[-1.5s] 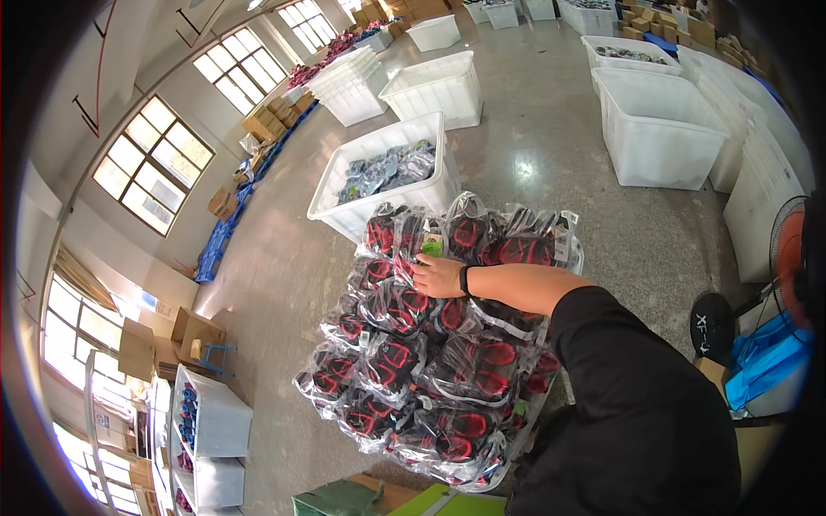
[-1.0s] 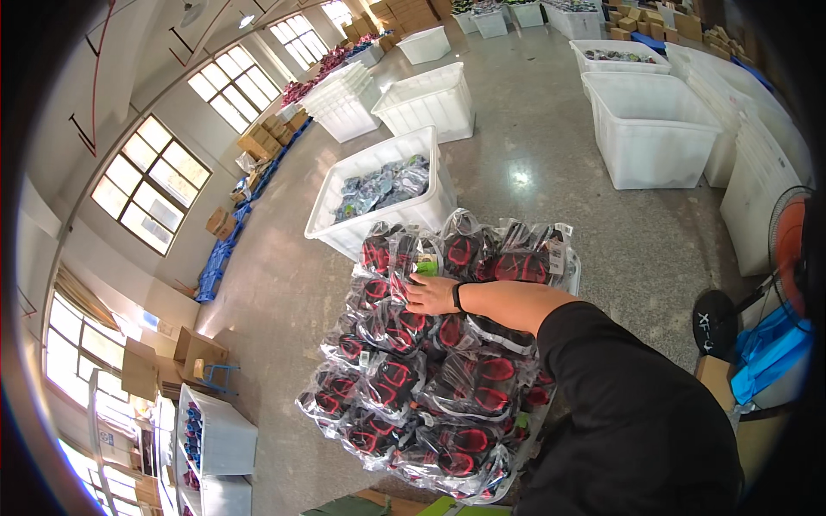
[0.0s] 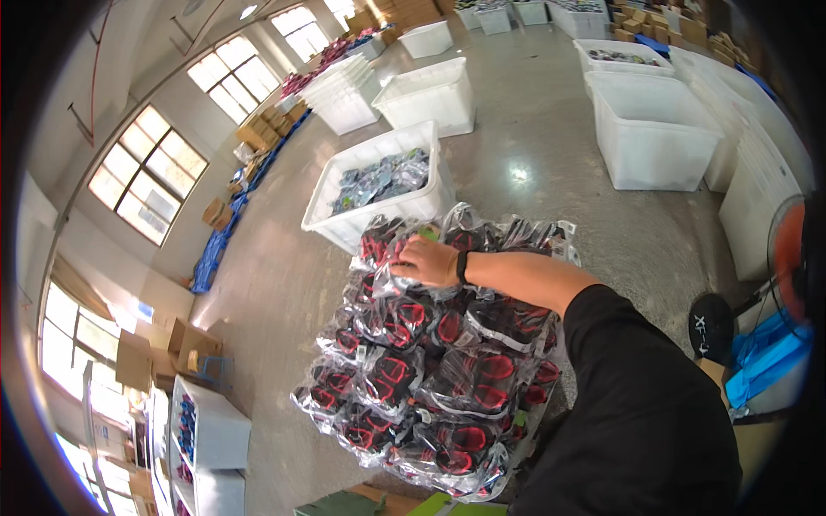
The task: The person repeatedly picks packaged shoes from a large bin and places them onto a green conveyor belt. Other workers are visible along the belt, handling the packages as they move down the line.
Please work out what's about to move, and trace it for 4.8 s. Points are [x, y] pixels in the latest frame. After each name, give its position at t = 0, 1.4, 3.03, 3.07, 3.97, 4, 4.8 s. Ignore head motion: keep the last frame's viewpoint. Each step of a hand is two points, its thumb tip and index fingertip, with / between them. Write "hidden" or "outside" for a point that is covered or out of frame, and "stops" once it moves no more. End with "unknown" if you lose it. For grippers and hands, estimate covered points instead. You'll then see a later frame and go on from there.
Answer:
right hand: [412, 273]/[395, 271] [433, 404]/[412, 401] outside outside outside outside outside

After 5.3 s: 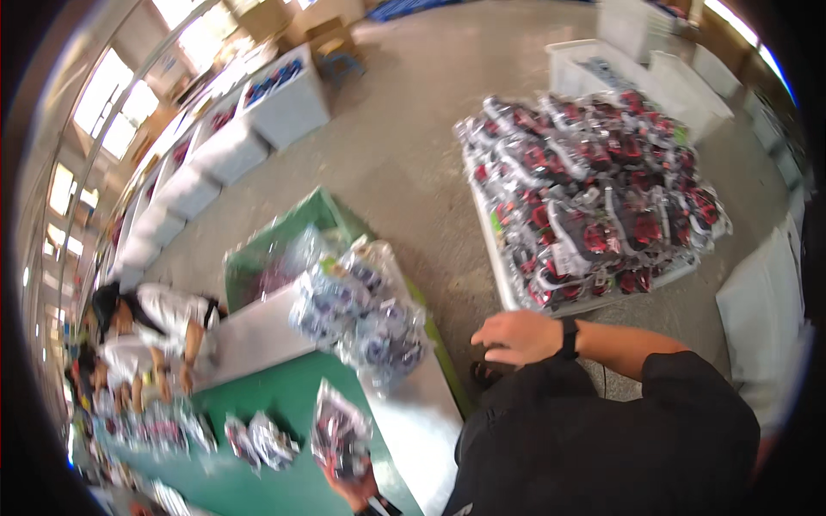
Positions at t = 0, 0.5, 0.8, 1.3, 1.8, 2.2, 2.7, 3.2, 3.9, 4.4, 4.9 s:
bagged black-red shoes: [341, 432] [449, 347] [497, 336] [580, 106] [586, 94] [589, 97] hidden hidden hidden hidden hidden
bagged black-red shoes: [272, 440] [272, 440] [272, 440] [272, 440] [272, 440] [272, 440] [272, 440] [272, 440] [310, 431] [323, 416] [388, 428]
left hand: [325, 453]/[329, 435] [399, 366]/[423, 351] [427, 334]/[457, 321] [422, 365]/[427, 355] [431, 425]/[428, 418] [453, 414]/[449, 407] [441, 408]/[440, 406] [408, 419]/[411, 418] [310, 446]/[304, 455] [330, 433]/[329, 440] [385, 453]/[370, 449]
right hand: [492, 357]/[479, 343] [502, 351]/[455, 334] [541, 327]/[522, 304] [602, 130]/[598, 102] [595, 113]/[595, 96] [588, 114]/[595, 98] [611, 148]/[606, 141] [590, 306]/[566, 285] [544, 339]/[530, 323] [537, 348]/[525, 333] [536, 355]/[523, 340]

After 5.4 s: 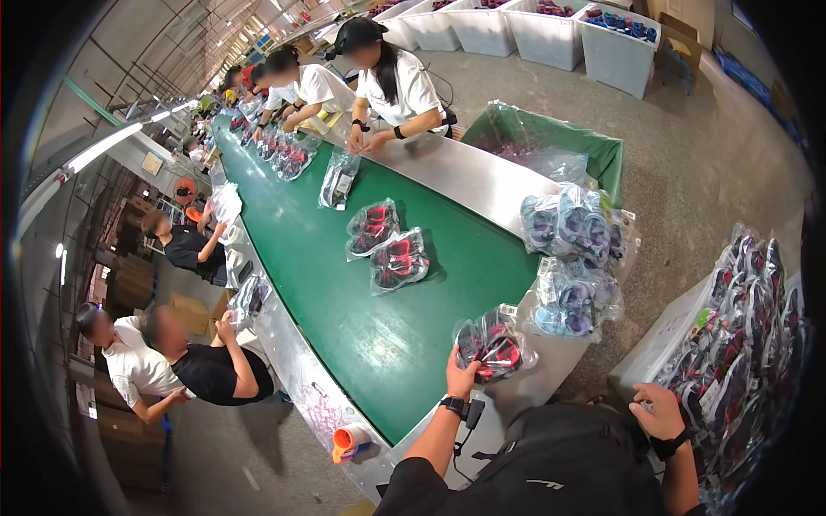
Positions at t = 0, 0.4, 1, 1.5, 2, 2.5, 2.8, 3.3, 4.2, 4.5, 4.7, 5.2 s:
bagged black-red shoes: [494, 344] [556, 335] [660, 401] [790, 360] hidden hidden hidden hidden hidden hidden hidden hidden
bagged black-red shoes: [400, 259] [400, 259] [400, 259] [400, 259] [400, 259] [400, 259] [400, 259] [400, 259] [454, 289] [508, 314] [566, 332] [643, 395]
left hand: [479, 361]/[460, 345] [519, 346]/[522, 324] [622, 363]/[630, 362] [605, 341]/[610, 336] [551, 364]/[552, 356] [546, 372]/[544, 366] [507, 354]/[502, 349] [446, 304]/[449, 312] [439, 304]/[440, 304] [474, 326]/[491, 323] [516, 333]/[538, 335] [604, 351]/[617, 359]
right hand: [635, 409]/[640, 388] [649, 387]/[653, 363] [686, 417]/[694, 395] unknown

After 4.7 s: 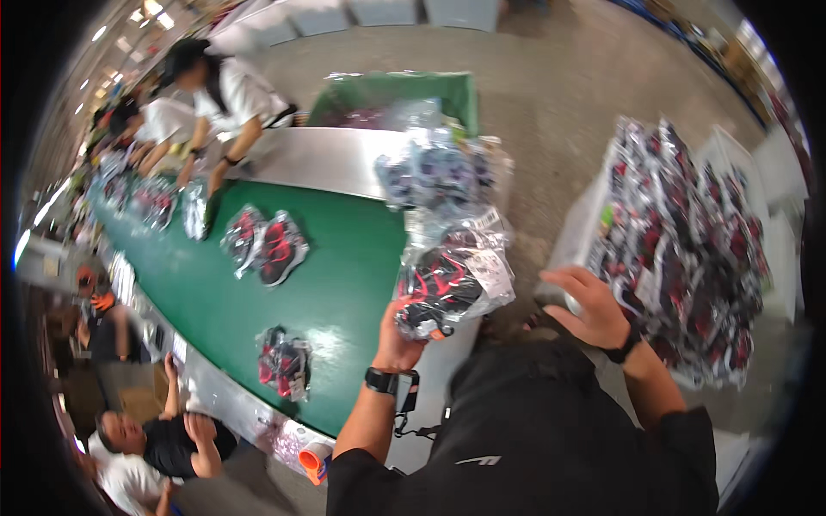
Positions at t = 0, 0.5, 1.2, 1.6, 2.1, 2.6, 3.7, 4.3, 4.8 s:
bagged black-red shoes: [452, 280] [579, 318] [750, 300] [723, 307] [729, 317] stops
bagged black-red shoes: [284, 362] [284, 362] [284, 362] [284, 362] [284, 362] [284, 362] [322, 354] [355, 305] [372, 295]
left hand: [401, 299]/[426, 292] [500, 285]/[521, 288] [535, 271]/[541, 268] [523, 272]/[527, 270] [478, 290]/[479, 287] [397, 330]/[396, 329] [324, 374]/[327, 382] [347, 321]/[333, 326] [339, 319]/[348, 321]
right hand: [555, 313]/[550, 278] [597, 339]/[602, 309] [735, 333]/[754, 322] [702, 338]/[721, 323] [716, 340]/[732, 330] [623, 326]/[620, 316] [572, 337]/[570, 324] [574, 337]/[574, 322] [585, 344]/[586, 329]

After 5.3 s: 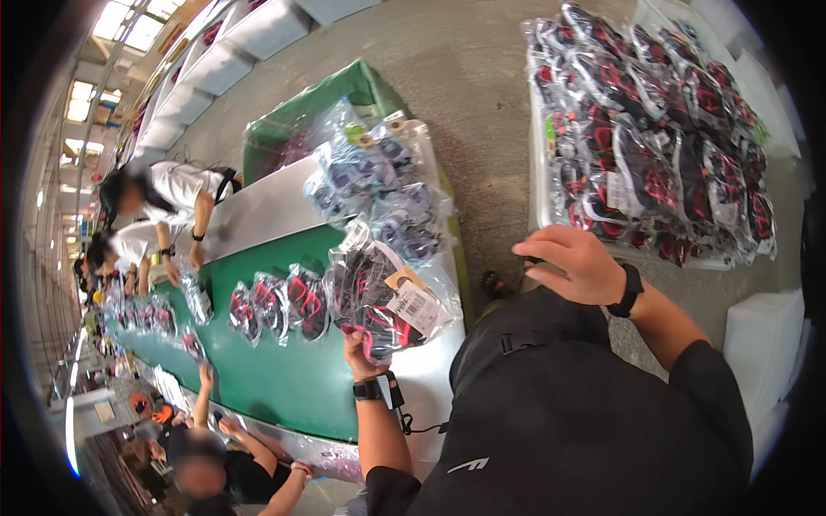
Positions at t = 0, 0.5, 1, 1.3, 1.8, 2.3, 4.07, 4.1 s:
bagged black-red shoes: [385, 297] [579, 255] [765, 135] [740, 140] [722, 138] hidden hidden hidden
bagged black-red shoes: [307, 302] [307, 302] [307, 302] [307, 302] [307, 302] [307, 302] [362, 265] [367, 267]
left hand: [355, 331]/[363, 314] [453, 239]/[481, 238] [516, 214]/[532, 214] [493, 233]/[505, 228] [464, 263]/[477, 258] [443, 275]/[449, 270] [342, 302]/[354, 289] [340, 300]/[355, 288]
right hand: [538, 273]/[522, 252] [599, 270]/[586, 262] [766, 166]/[771, 138] [737, 152]/[735, 125] [731, 159]/[730, 146] [711, 162]/[710, 146] [522, 225]/[496, 211] [518, 224]/[490, 208]

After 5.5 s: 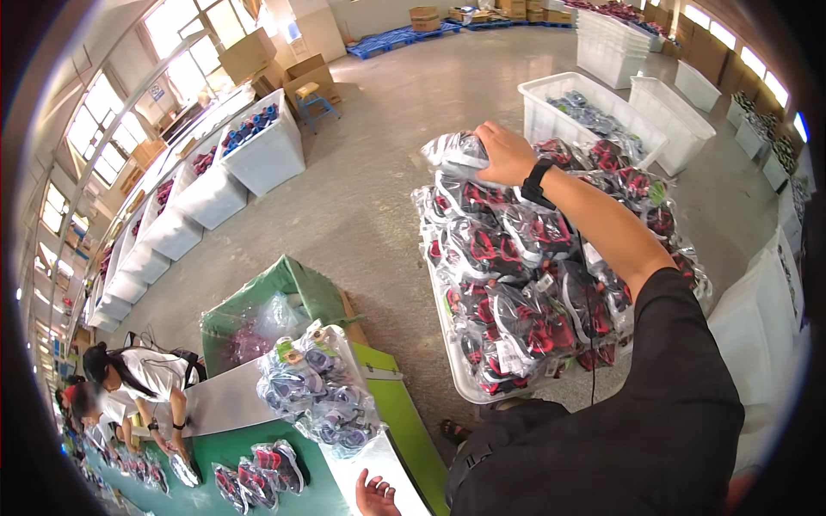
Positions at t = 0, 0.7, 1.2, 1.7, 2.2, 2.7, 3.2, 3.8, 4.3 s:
bagged black-red shoes: [458, 154] [460, 174] hidden hidden hidden hidden hidden [454, 187] [454, 187]
bagged black-red shoes: [280, 466] [280, 466] [280, 466] [280, 466] [305, 456] [305, 467] [349, 495] [414, 390] [493, 222]
left hand: [362, 482]/[363, 469] [379, 508]/[377, 498] [366, 495]/[372, 487] [347, 495]/[353, 491] [320, 474]/[328, 478] [323, 487]/[321, 484] [313, 491]/[329, 478] [335, 457]/[347, 445] [322, 497]/[330, 489]
right hand: [479, 172]/[481, 140] [466, 199]/[463, 178] [480, 184]/[471, 166] [485, 310]/[461, 297] [453, 417]/[432, 404] [440, 433]/[422, 421] [354, 455]/[351, 440] [460, 362]/[449, 342] [508, 217]/[513, 226]

